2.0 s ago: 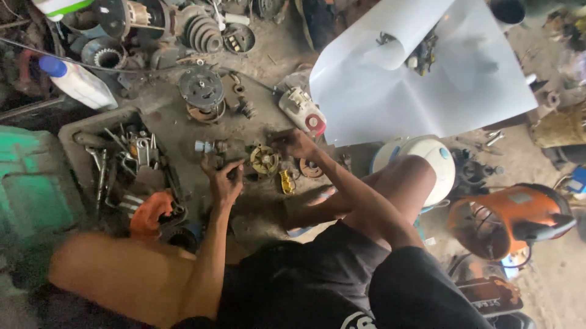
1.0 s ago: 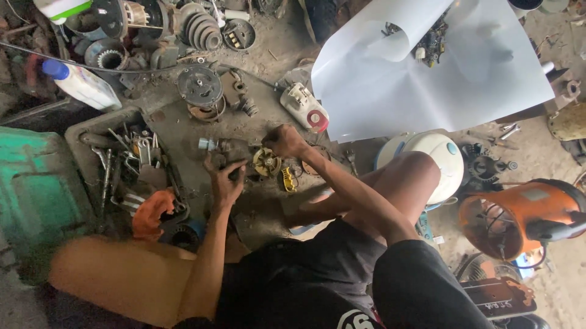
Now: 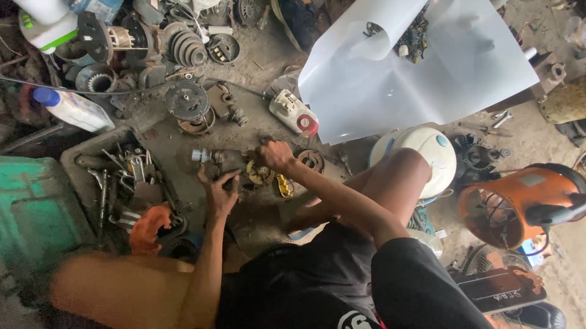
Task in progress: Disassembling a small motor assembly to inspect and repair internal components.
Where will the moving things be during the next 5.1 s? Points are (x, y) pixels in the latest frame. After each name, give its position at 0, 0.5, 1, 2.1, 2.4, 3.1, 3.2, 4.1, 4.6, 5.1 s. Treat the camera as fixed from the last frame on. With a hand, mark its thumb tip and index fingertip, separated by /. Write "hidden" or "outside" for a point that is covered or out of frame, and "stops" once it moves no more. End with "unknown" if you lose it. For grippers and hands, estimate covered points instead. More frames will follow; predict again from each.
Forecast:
motor assembly with round yellowish end plate: (242, 167) (240, 166) (243, 167) (240, 167) (238, 167) (240, 168) (239, 168) (239, 174) (243, 174) (239, 180)
left hand: (236, 178)/(238, 173) (238, 174)/(239, 168) (238, 177)/(239, 173) (242, 174)/(235, 157) (253, 180)/(248, 161) (254, 182)/(250, 165) (253, 182)/(250, 165) (230, 166)/(220, 154) (241, 171)/(236, 151) (242, 180)/(237, 159)
right hand: (264, 148)/(271, 155) (258, 158)/(262, 153) (263, 159)/(261, 150) (264, 161)/(264, 150) (258, 163)/(260, 147) (256, 159)/(263, 154) (254, 159)/(263, 156) (260, 168)/(258, 152) (263, 162)/(261, 149) (256, 175)/(257, 155)

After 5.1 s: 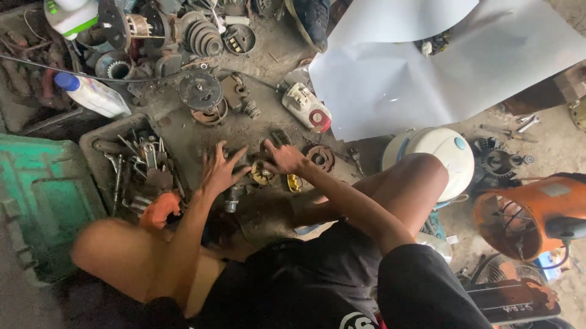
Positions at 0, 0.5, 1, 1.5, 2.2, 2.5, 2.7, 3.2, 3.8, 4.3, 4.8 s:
motor assembly with round yellowish end plate: (245, 167) (251, 160) (250, 157) (253, 159) (254, 155) (252, 157) (248, 157) (247, 158) (248, 157) (255, 150) (267, 143)
left hand: (248, 167)/(244, 146) (254, 160)/(246, 143) (251, 157)/(244, 140) (262, 173)/(257, 152) (254, 169)/(260, 153) (251, 173)/(257, 156) (248, 175)/(254, 157) (258, 165)/(255, 164) (257, 161)/(255, 161) (263, 155)/(259, 154) (273, 151)/(270, 150)
right hand: (263, 163)/(265, 144) (263, 151)/(269, 148) (268, 151)/(273, 153) (268, 148)/(270, 135) (269, 147)/(274, 141) (265, 151)/(270, 138) (264, 151)/(268, 142) (264, 153)/(267, 146) (280, 152)/(283, 152) (330, 150)/(334, 148) (382, 139)/(380, 136)

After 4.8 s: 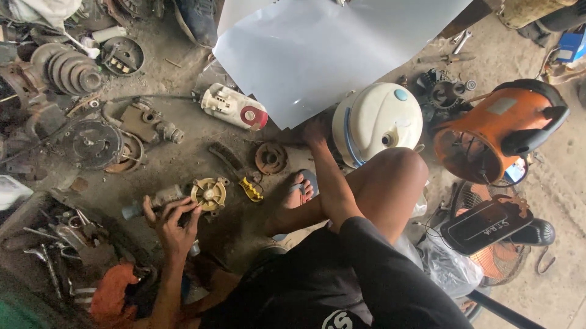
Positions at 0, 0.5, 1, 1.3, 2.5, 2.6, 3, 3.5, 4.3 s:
motor assembly with round yellowish end plate: (190, 198) (186, 201) (188, 205) (188, 216) (179, 203) (178, 203) (173, 204) (174, 200) (173, 209)
metal T-handle socket wrench: (295, 142) (292, 138) (289, 137) (278, 124) (247, 105) (239, 102) (202, 104) (209, 113) (194, 187)
left hand: (199, 204)/(196, 204) (196, 205)/(192, 206) (198, 209)/(194, 211) (202, 218)/(201, 216) (186, 205)/(186, 206) (187, 205)/(187, 206) (183, 207)/(185, 210) (182, 203)/(182, 203) (185, 209)/(180, 208)
right hand: (323, 120)/(319, 119) (305, 119)/(309, 121) (303, 135)/(306, 129) (300, 133)/(301, 139) (269, 129)/(269, 121) (262, 126)/(263, 123) (230, 124)/(228, 117) (190, 130)/(202, 128) (191, 169)/(197, 192)

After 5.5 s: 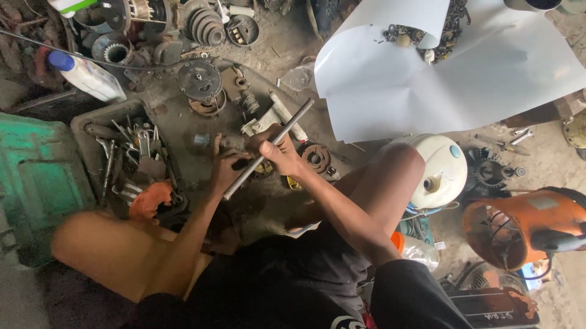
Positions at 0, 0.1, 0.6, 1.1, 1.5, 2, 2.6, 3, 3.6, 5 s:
metal T-handle socket wrench: (271, 147) (270, 145) (265, 145) (272, 154) (270, 153) (276, 145) (278, 145) (271, 158) (268, 164) (301, 145)
left hand: (253, 163)/(248, 159) (254, 163)/(248, 160) (254, 163)/(245, 153) (258, 161)/(251, 160) (253, 162)/(249, 158) (253, 164)/(249, 162) (252, 163)/(234, 139) (260, 168)/(227, 139) (258, 162)/(236, 140) (254, 156)/(223, 132)
right hand: (257, 141)/(268, 161) (254, 148)/(263, 162) (251, 147)/(253, 161) (253, 151)/(261, 168) (256, 145)/(246, 127) (265, 142)/(245, 127) (269, 129)/(249, 139) (255, 145)/(248, 159) (259, 141)/(247, 150) (311, 134)/(280, 160)

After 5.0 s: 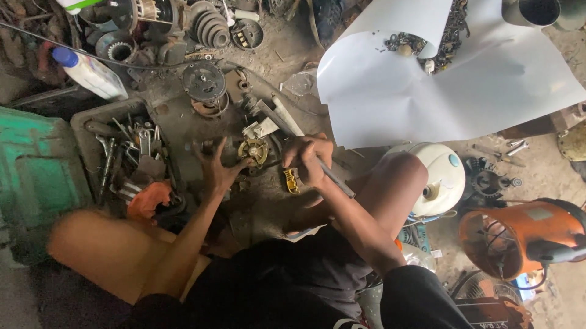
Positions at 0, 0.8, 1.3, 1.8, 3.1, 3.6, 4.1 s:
metal T-handle socket wrench: (305, 149) (284, 162) (275, 160) (278, 146) (275, 154) (278, 148) (271, 153)
right hand: (316, 139)/(282, 164) (283, 161)/(264, 180) (276, 175)/(250, 151) (278, 149)/(277, 152) (265, 162)/(253, 154) (256, 157)/(263, 144) (259, 164)/(266, 148)

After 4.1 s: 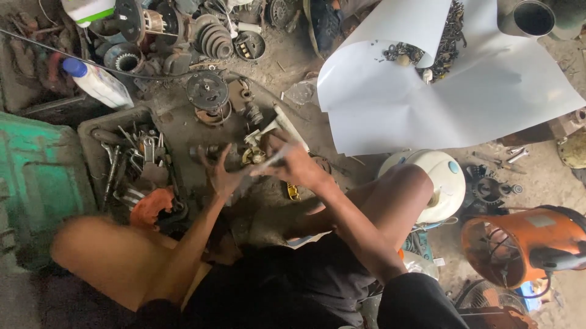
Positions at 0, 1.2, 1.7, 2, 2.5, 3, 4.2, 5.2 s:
metal T-handle socket wrench: (272, 161) (274, 153) (272, 155) (274, 152) (274, 152) (310, 131) (266, 176) (268, 176)
right hand: (260, 172)/(267, 157) (264, 166)/(279, 162) (264, 172)/(257, 162) (266, 170)/(284, 165) (268, 155)/(271, 162) (293, 133)/(290, 136) (271, 180)/(269, 174) (274, 182)/(273, 178)

